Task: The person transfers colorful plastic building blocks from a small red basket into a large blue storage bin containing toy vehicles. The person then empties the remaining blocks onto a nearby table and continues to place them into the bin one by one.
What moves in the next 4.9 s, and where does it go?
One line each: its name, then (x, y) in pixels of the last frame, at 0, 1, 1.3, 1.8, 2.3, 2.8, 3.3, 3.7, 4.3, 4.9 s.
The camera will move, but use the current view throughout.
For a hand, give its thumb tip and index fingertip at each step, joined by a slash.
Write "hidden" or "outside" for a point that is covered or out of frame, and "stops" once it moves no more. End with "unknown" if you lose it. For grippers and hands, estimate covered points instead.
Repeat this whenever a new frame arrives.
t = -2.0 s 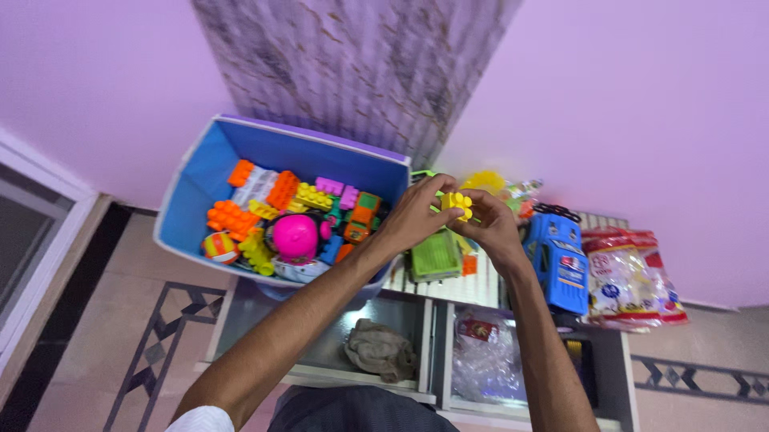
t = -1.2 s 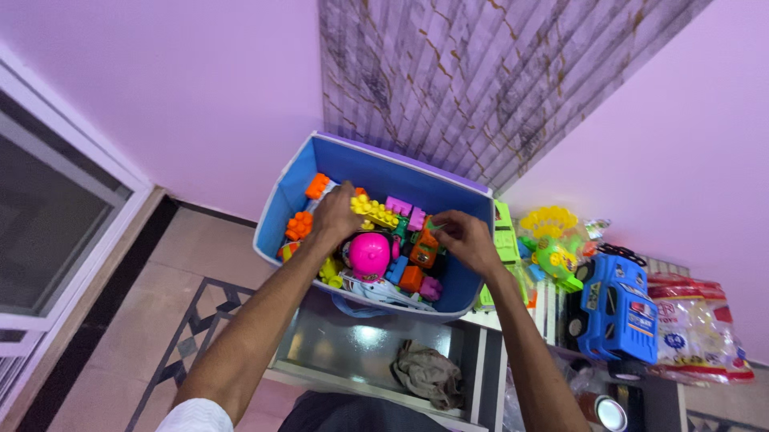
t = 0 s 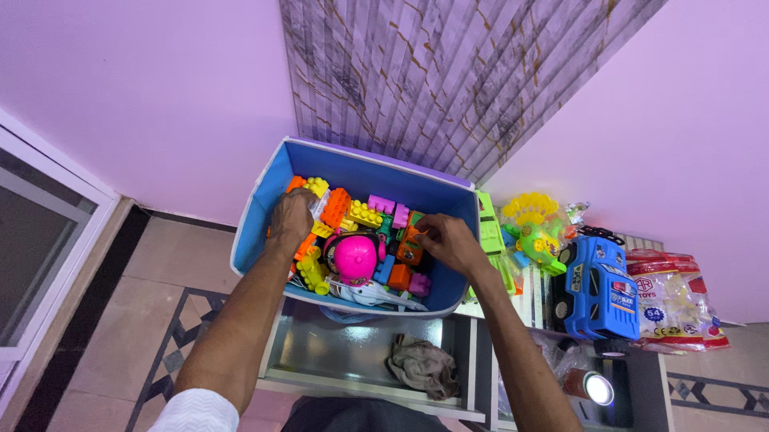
orange building block: (518, 287) (518, 287) (518, 287) (518, 287) (518, 287) (547, 299) (537, 275) (518, 242) (420, 220) (305, 208)
left hand: (301, 208)/(316, 197) (339, 194)/(346, 178) (433, 203)/(443, 192) (494, 274)/(502, 275) (466, 294)/(481, 289) (478, 293)/(490, 282) (524, 290)/(543, 255) (518, 263)/(510, 223) (421, 239)/(410, 209) (300, 221)/(291, 203)
right hand: (419, 238)/(419, 228) (452, 216)/(451, 211) (534, 253)/(536, 249) (478, 305)/(476, 293) (499, 318)/(498, 286) (539, 299)/(544, 290) (544, 278)/(532, 271) (520, 244)/(503, 243) (428, 235)/(423, 204) (405, 232)/(403, 220)

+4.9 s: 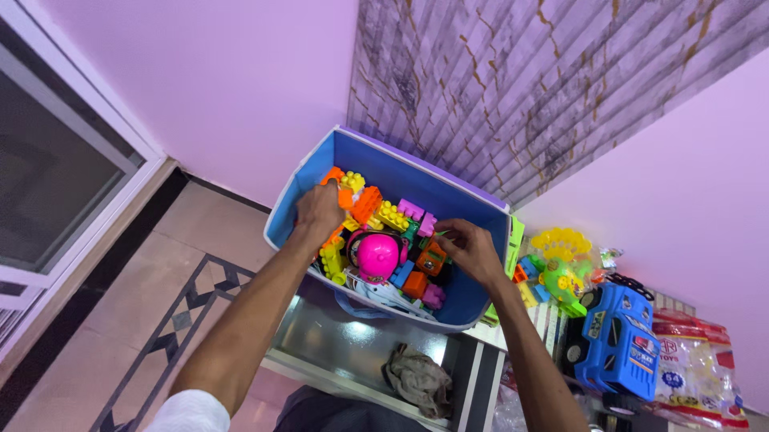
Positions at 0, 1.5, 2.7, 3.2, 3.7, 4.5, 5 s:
lime green building block: (577, 310) (577, 310) (537, 299) (535, 268) (498, 230) (440, 219) (334, 183)
green building block: (507, 317) (507, 317) (507, 317) (507, 317) (515, 327) (524, 229) (406, 205)
left hand: (338, 209)/(333, 191) (530, 260)/(539, 246) (534, 316)/(559, 292) (540, 268)/(543, 253) (505, 248)/(508, 218) (447, 227)/(441, 209) (344, 191)/(330, 172)
right hand: (438, 239)/(438, 228) (523, 337)/(524, 326) (543, 312)/(542, 295) (502, 330)/(509, 309) (512, 343)/(525, 332) (544, 231)/(529, 239) (415, 213)/(418, 199)

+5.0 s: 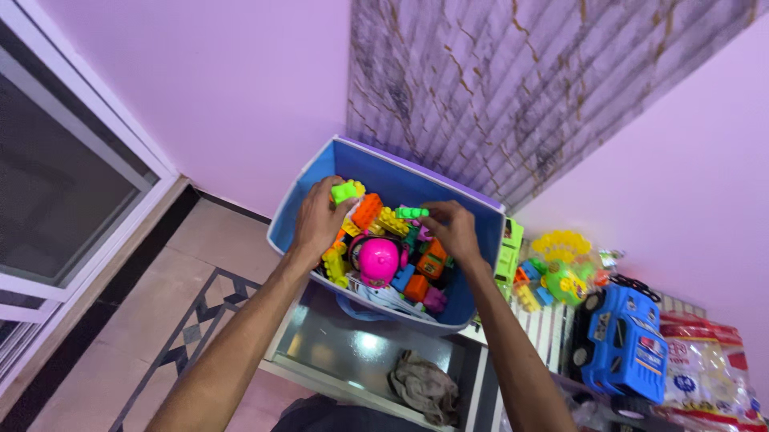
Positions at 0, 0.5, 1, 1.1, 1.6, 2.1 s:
lime green building block: (344, 191) (344, 205) stops
green building block: (412, 212) (394, 222) (389, 228) stops
left hand: (353, 199)/(340, 181) (341, 212)/(332, 192) (335, 211)/(335, 195) (341, 211)/(338, 190) (478, 229)/(478, 216) (508, 273)/(516, 265)
right hand: (421, 220)/(424, 208) (409, 228)/(413, 215) (442, 232)/(444, 226) (456, 229)/(455, 224) (567, 322)/(570, 324) (520, 327)/(528, 303)

